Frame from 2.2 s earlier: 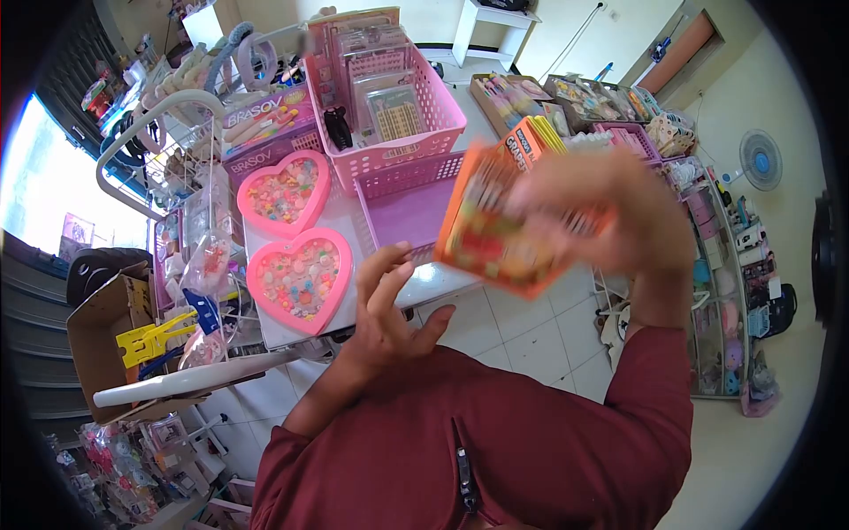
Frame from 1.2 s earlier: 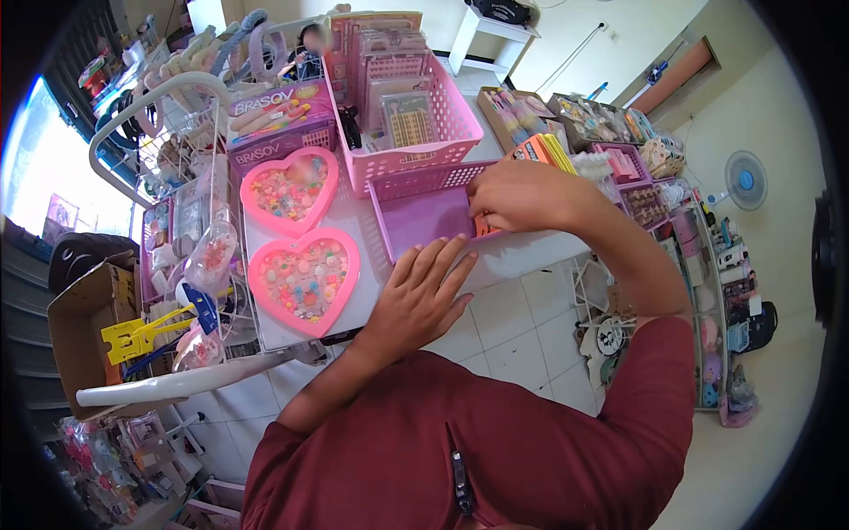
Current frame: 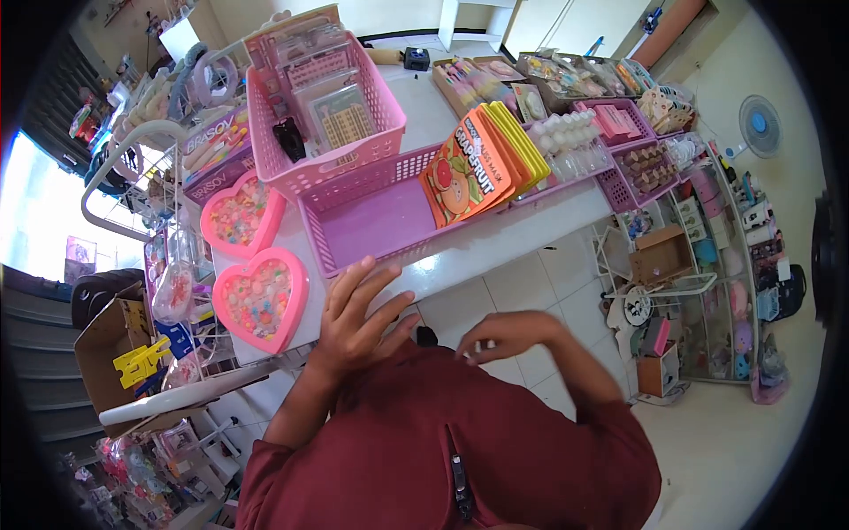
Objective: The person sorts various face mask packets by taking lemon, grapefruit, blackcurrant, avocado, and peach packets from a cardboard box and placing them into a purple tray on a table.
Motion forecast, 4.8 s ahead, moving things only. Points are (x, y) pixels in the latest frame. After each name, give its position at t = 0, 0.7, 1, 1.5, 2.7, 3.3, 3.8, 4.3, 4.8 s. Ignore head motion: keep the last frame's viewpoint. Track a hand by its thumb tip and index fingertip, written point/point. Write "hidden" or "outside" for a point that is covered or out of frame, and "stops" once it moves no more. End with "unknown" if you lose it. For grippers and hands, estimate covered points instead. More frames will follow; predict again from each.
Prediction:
orange grapefruit mask packet: hidden hidden (139, 390) (139, 390) (106, 399) (123, 465) (128, 466) (154, 471) (269, 503)
orange grapefruit mask packet: hidden hidden hidden hidden (106, 425) (136, 396) (91, 405) (138, 465) (274, 521)
left hand: (409, 317)/(406, 296) (344, 428)/(346, 428) (353, 484)/(355, 485) (236, 481)/(243, 473) (126, 448)/(109, 438) (130, 471)/(131, 469) (133, 471)/(134, 468) (157, 474)/(157, 470) (263, 501)/(265, 490)
right hand: (473, 366)/(460, 361) (465, 346)/(465, 345) (416, 359)/(416, 352) (177, 483)/(166, 479) (108, 396)/(111, 391) (150, 408)/(143, 398) (101, 408)/(96, 394) (149, 476)/(140, 457) (291, 521)/(292, 504)

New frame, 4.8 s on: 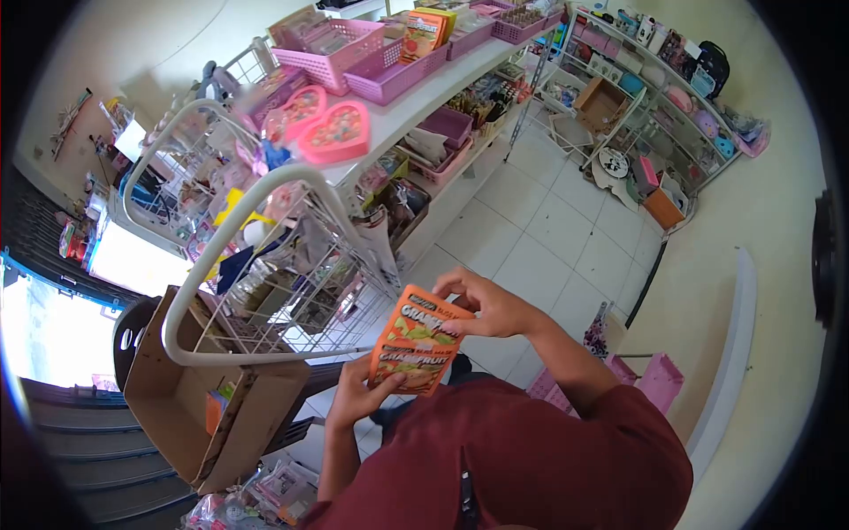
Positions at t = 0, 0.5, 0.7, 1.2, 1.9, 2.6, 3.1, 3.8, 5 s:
orange grapefruit mask packet: (410, 367) (461, 233) (474, 159) (441, 73) (437, 73) (426, 49) (414, 37) (409, 33) (416, 42)
orange grapefruit mask packet: (427, 327) (489, 181) (489, 98) (416, 19) (406, 28) (419, 9) hidden hidden hidden
left hand: (401, 376)/(398, 364) (456, 242)/(454, 232) (465, 174)/(463, 164) (434, 91)/(427, 88) (431, 91)/(424, 91) (434, 76)/(423, 68) (422, 87)/(404, 60) (422, 87)/(405, 61) (471, 143)/(469, 143)
right hand: (446, 327)/(436, 291) (503, 188)/(492, 173) (506, 102)/(497, 82) (411, 9)/(406, 2) (419, 55)/(414, 56) (452, 53)/(434, 41) (403, 25)/(399, 23) (418, 60)/(416, 64) (496, 213)/(502, 216)

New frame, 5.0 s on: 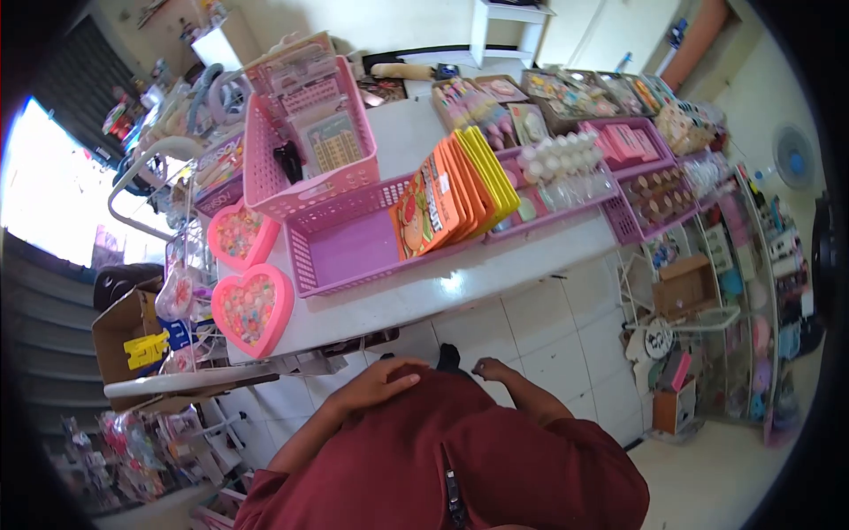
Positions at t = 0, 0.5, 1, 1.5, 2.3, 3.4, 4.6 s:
orange grapefruit mask packet: hidden hidden (154, 369) (154, 369) (155, 372) (117, 429) (222, 487)
purple blackcurrant mask packet: hidden hidden hidden hidden hidden (154, 376) (211, 480)
left hand: (417, 380)/(426, 367) (351, 473)/(356, 479) (339, 511)/(341, 506) (261, 484)/(270, 476) (137, 420)/(125, 407) (120, 436)/(120, 432) (214, 481)/(217, 479)
right hand: (468, 371)/(476, 372) (461, 371)/(466, 371) (333, 403)/(338, 395) (244, 431)/(252, 421) (163, 382)/(155, 369) (165, 390)/(151, 369) (219, 493)/(221, 479)

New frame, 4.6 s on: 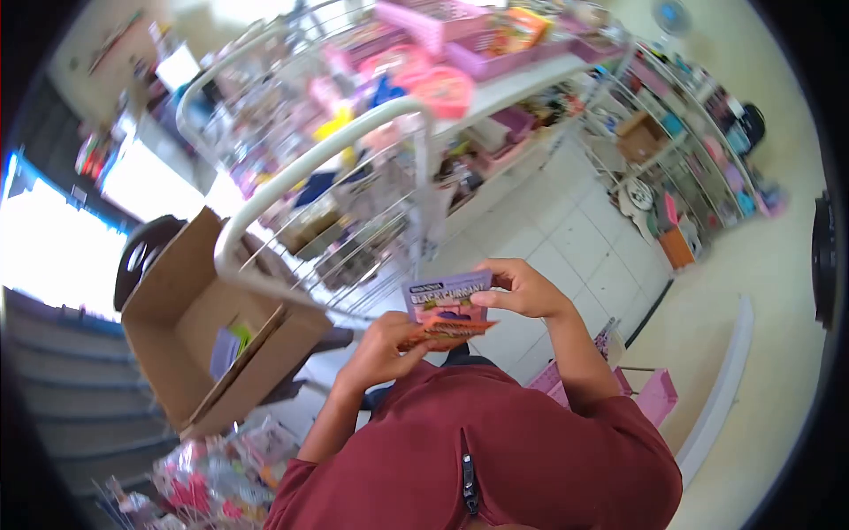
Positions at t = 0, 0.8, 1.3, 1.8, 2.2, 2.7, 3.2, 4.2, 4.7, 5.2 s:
orange grapefruit mask packet: (451, 329) (555, 186) (530, 112) (511, 40) (501, 57) (494, 60) (494, 60) (494, 60) (494, 60) hidden
purple blackcurrant mask packet: (448, 299) (573, 124) (527, 70) (544, 72) (543, 73) (529, 25) (510, 27) (509, 35) stops
left hand: (428, 345)/(434, 329) (561, 163)/(559, 161) (538, 96)/(532, 88) (536, 89)/(532, 85) (538, 94)/(535, 88) (535, 78)/(525, 61) (530, 70)/(519, 46) (532, 53)/(500, 44) (560, 100)/(549, 102) (508, 401)/(496, 404)
right hand: (475, 297)/(463, 282) (578, 130)/(566, 123) (554, 54)/(548, 44) (522, 10)/(513, 8) (512, 32)/(505, 27) (548, 21)/(537, 17) (509, 7)/(503, 9) (549, 45)/(544, 32) (579, 91)/(566, 83) (498, 247)/(499, 252)

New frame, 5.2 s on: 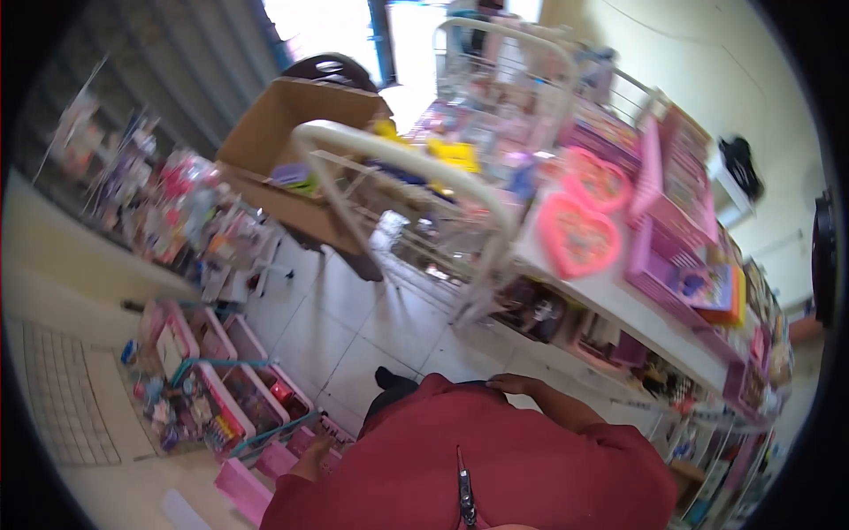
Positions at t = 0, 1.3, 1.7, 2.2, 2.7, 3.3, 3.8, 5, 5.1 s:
purple blackcurrant mask packet: (289, 172) (279, 170) (283, 170) (217, 157) (215, 194) (258, 224) (374, 412) (602, 366) (620, 361)
purple blackcurrant mask packet: hidden hidden hidden (253, 148) (279, 173) (264, 199) (406, 420) (696, 283) (714, 286)
left hand: (340, 435)/(336, 424) (239, 198)/(238, 168) (233, 194)/(235, 166) (210, 165)/(215, 163) (209, 201)/(215, 200) (247, 228)/(260, 228) (366, 402)/(379, 403) (600, 364)/(605, 356) (620, 359)/(624, 351)
right hand: (485, 383)/(484, 387) (264, 165)/(279, 156) (282, 174)/(292, 172) (241, 124)/(247, 129) (282, 173)/(288, 174) (258, 208)/(263, 208) (391, 446)/(404, 430) (704, 276)/(706, 262) (719, 270)/(725, 256)

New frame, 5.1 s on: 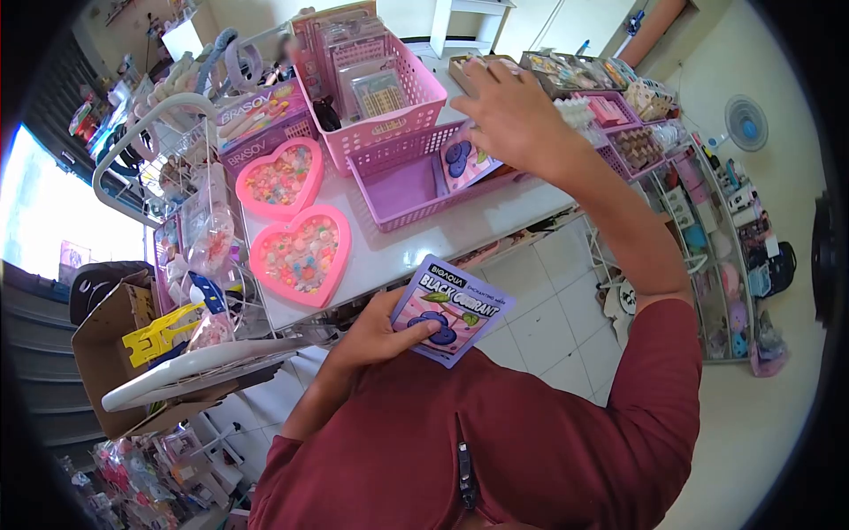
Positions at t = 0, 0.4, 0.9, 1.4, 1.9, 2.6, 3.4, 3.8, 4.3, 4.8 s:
purple blackcurrant mask packet: (448, 311) (473, 234) (465, 156) (473, 140) (469, 145) (469, 145) (469, 145) (469, 145) hidden hidden
purple blackcurrant mask packet: (150, 384) (150, 384) (150, 384) (150, 384) (150, 384) (150, 384) (150, 384) (150, 384) (151, 389) (113, 403)
left hand: (438, 324)/(443, 302) (457, 269)/(445, 229) (461, 190)/(451, 170) (481, 180)/(470, 178) (474, 203)/(466, 195) (402, 476)/(408, 478) (300, 482)/(306, 480) (112, 439)/(99, 434) (132, 441)/(125, 433) (116, 440)/(96, 431)
right hand: (474, 122)/(469, 101) (510, 232)/(485, 210) (485, 113)/(486, 85) (529, 124)/(527, 95) (557, 155)/(554, 111) (433, 339)/(440, 339) (281, 447)/(276, 439) (124, 442)/(110, 431) (146, 398)/(141, 382) (105, 403)/(108, 400)

